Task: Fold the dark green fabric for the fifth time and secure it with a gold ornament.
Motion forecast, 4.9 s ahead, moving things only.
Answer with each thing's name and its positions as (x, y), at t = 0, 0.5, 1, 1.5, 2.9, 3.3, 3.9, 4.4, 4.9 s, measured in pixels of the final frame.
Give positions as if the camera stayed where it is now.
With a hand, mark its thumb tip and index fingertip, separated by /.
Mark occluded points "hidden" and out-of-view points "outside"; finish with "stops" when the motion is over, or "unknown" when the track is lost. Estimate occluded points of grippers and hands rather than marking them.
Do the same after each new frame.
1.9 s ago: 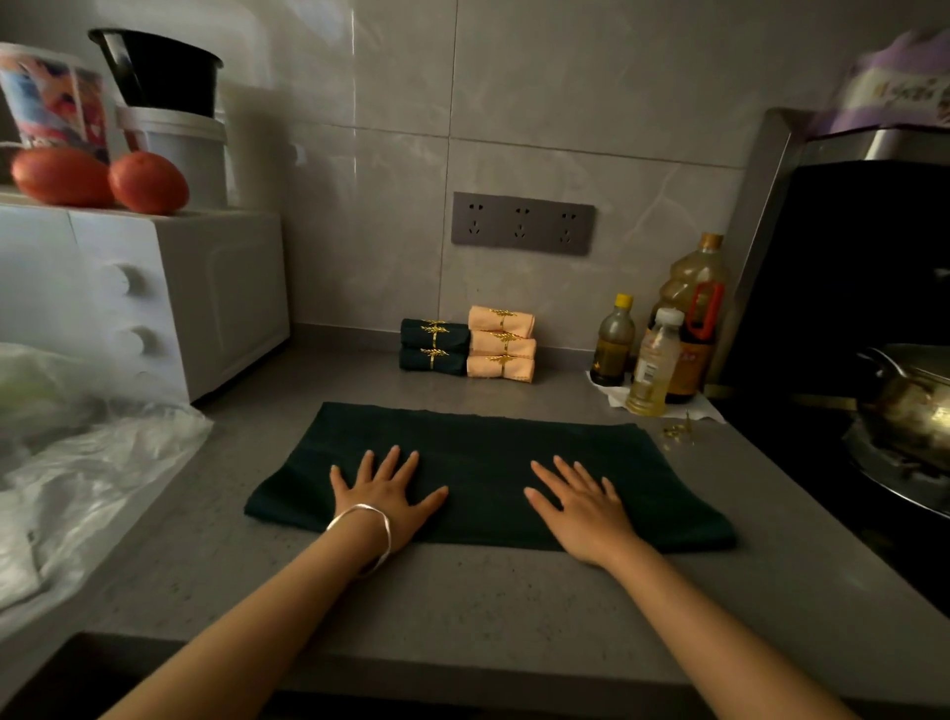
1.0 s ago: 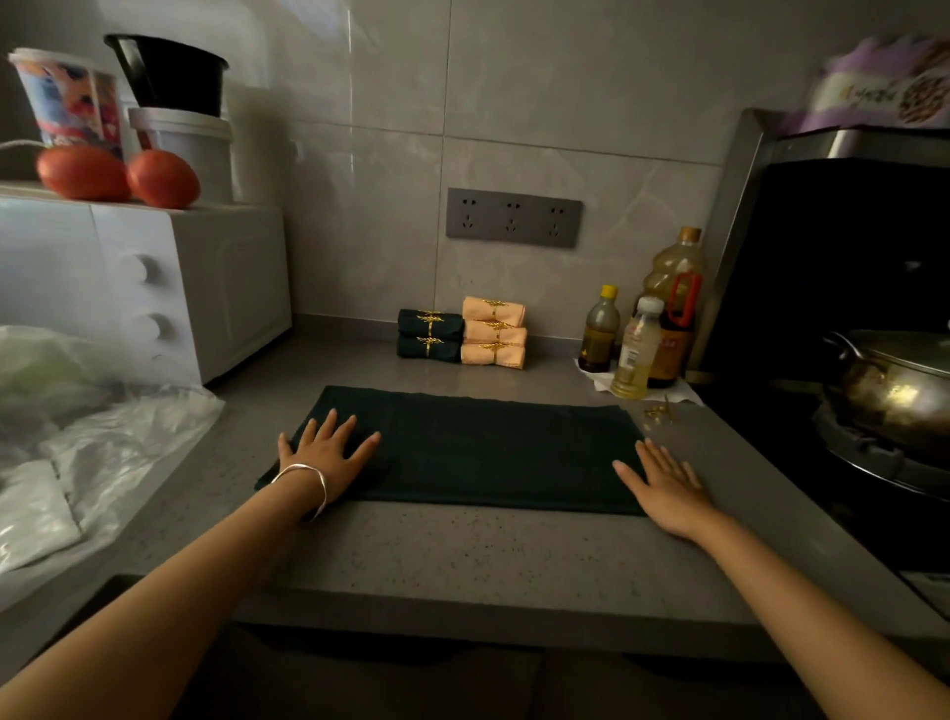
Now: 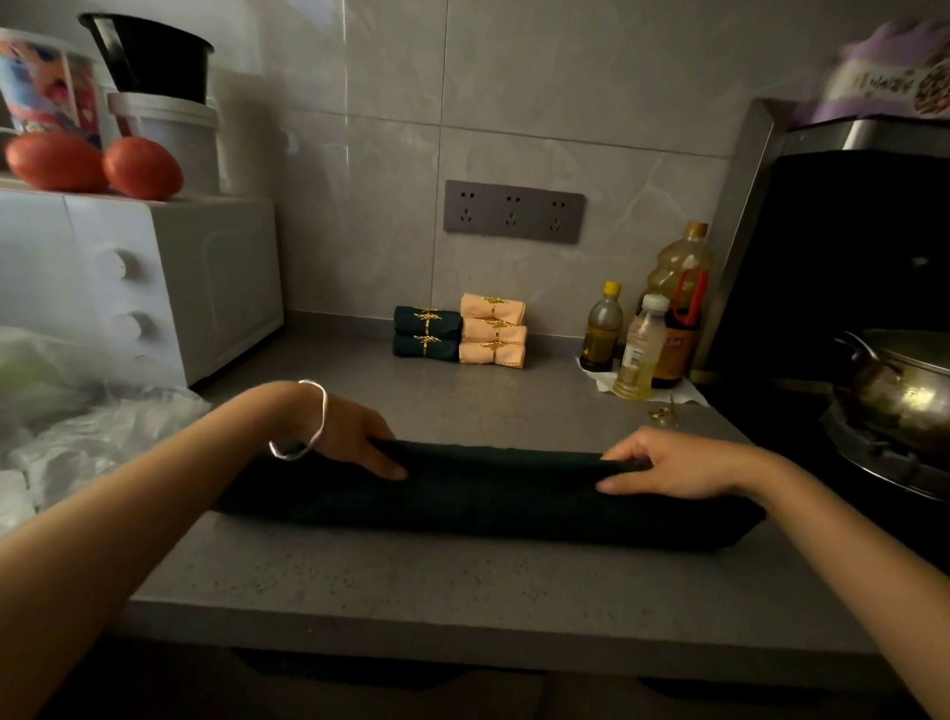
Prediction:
dark green cloth napkin: (493, 490) (476, 478) (472, 482) (469, 478) (469, 478) (469, 478) (440, 485) (491, 514) (482, 526)
left hand: (402, 472)/(392, 477) (400, 438)/(393, 435) (471, 465)/(471, 434) (473, 468)/(468, 432) (400, 454)/(399, 423) (363, 449)/(361, 421) (375, 471)/(378, 460) (475, 489)/(485, 438) (512, 487)/(532, 477)
right hand: (596, 483)/(583, 489) (555, 448)/(554, 453) (547, 451)/(547, 438) (496, 461)/(502, 436) (483, 460)/(488, 435) (473, 458)/(483, 434) (483, 498)/(460, 482) (540, 539)/(513, 510) (521, 546)/(481, 528)

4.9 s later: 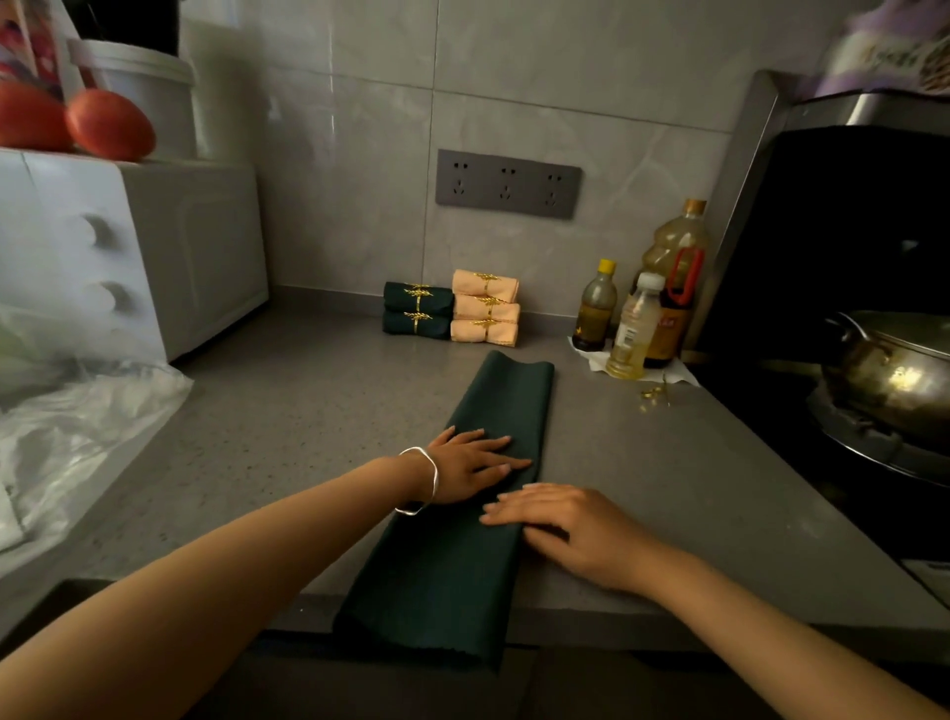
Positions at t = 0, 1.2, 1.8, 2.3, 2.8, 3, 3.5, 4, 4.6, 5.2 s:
dark green cloth napkin: (475, 505) (525, 443) (524, 443) (522, 441) (522, 434) (522, 429) (529, 481) (535, 437) (522, 438) (525, 469)
left hand: (506, 465)/(526, 456) (479, 457)/(473, 468) (477, 456)/(474, 460) (500, 456)/(494, 401) (513, 502)/(516, 445) (498, 481)/(520, 443) (484, 545)/(512, 469) (481, 458)/(476, 456) (494, 434)/(483, 379) (521, 460)/(515, 422)
right hand: (516, 524)/(475, 507) (551, 419)/(555, 430) (554, 461)/(571, 454) (550, 450)/(551, 414) (527, 490)/(537, 441) (549, 491)/(533, 441) (579, 540)/(542, 479) (568, 458)/(569, 462) (546, 430)/(552, 393) (530, 449)/(542, 420)

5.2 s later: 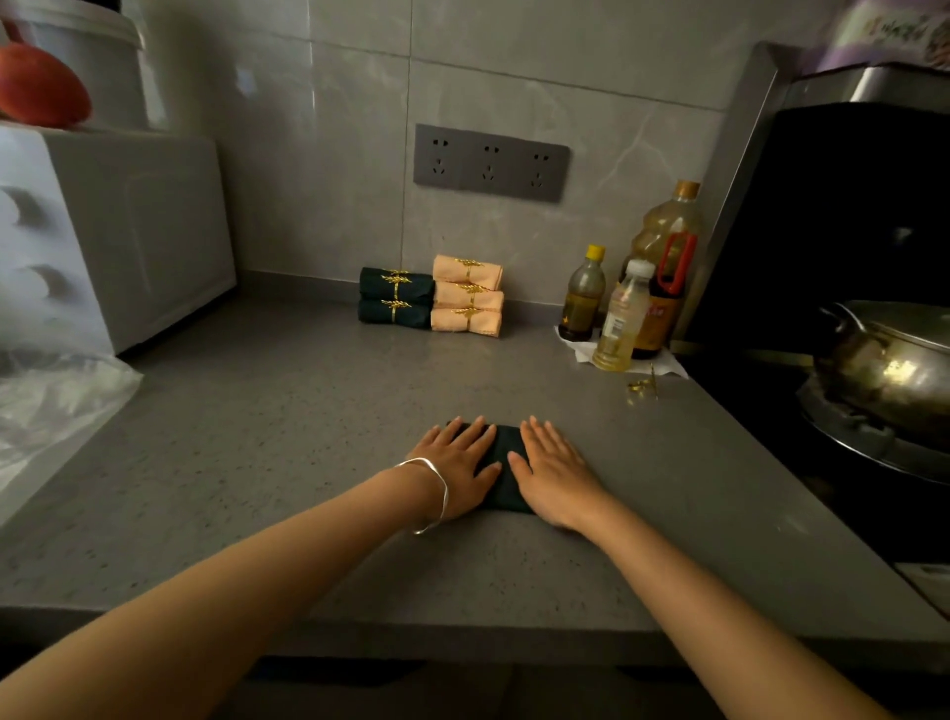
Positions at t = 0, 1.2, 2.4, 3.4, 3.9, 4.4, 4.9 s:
dark green cloth napkin: (505, 468) (518, 485) (512, 478) (514, 462) (515, 455) (530, 447) (545, 390)
left hand: (499, 460)/(494, 418) (469, 493)/(462, 481) (489, 463)/(514, 441) (475, 447)/(478, 443) (474, 437)/(499, 429) (531, 456)/(533, 429) (555, 394)/(548, 375)
right hand: (509, 447)/(524, 415) (578, 513)/(572, 507) (529, 492)/(515, 449) (557, 456)/(559, 450) (546, 464)/(540, 434) (542, 456)/(536, 441) (634, 379)/(663, 368)

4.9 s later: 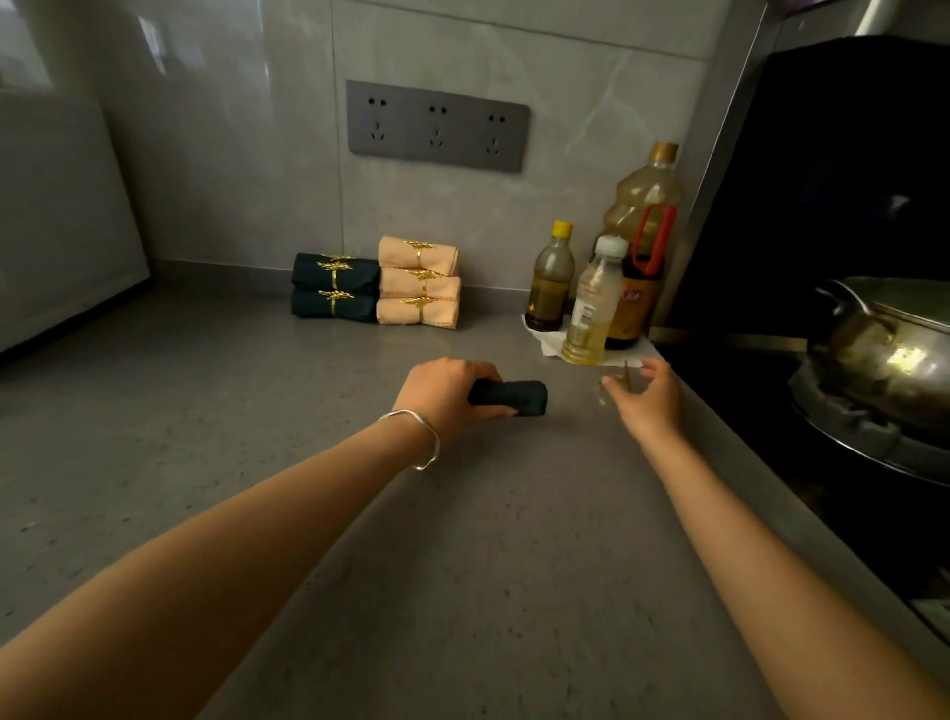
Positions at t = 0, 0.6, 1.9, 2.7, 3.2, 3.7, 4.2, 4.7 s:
dark green cloth napkin: (497, 395) (484, 383) (413, 414) (422, 407) (429, 431) (423, 431) (358, 291) (333, 250)
gold leaf napkin ring: (617, 384) (585, 381) (422, 408) (395, 407) (422, 431) (416, 428) (344, 278) (323, 241)
left hand: (508, 400)/(502, 377) (494, 391)/(487, 367) (428, 426)/(436, 374) (418, 428)/(419, 381) (408, 451)/(409, 411) (411, 451)/(408, 410) (294, 330)/(293, 323) (319, 341)/(316, 323)
right hand: (605, 376)/(639, 362) (570, 385)/(590, 363) (448, 425)/(439, 386) (459, 424)/(457, 385) (429, 455)/(423, 401) (415, 453)/(417, 413) (353, 304)/(361, 274) (331, 249)/(340, 231)

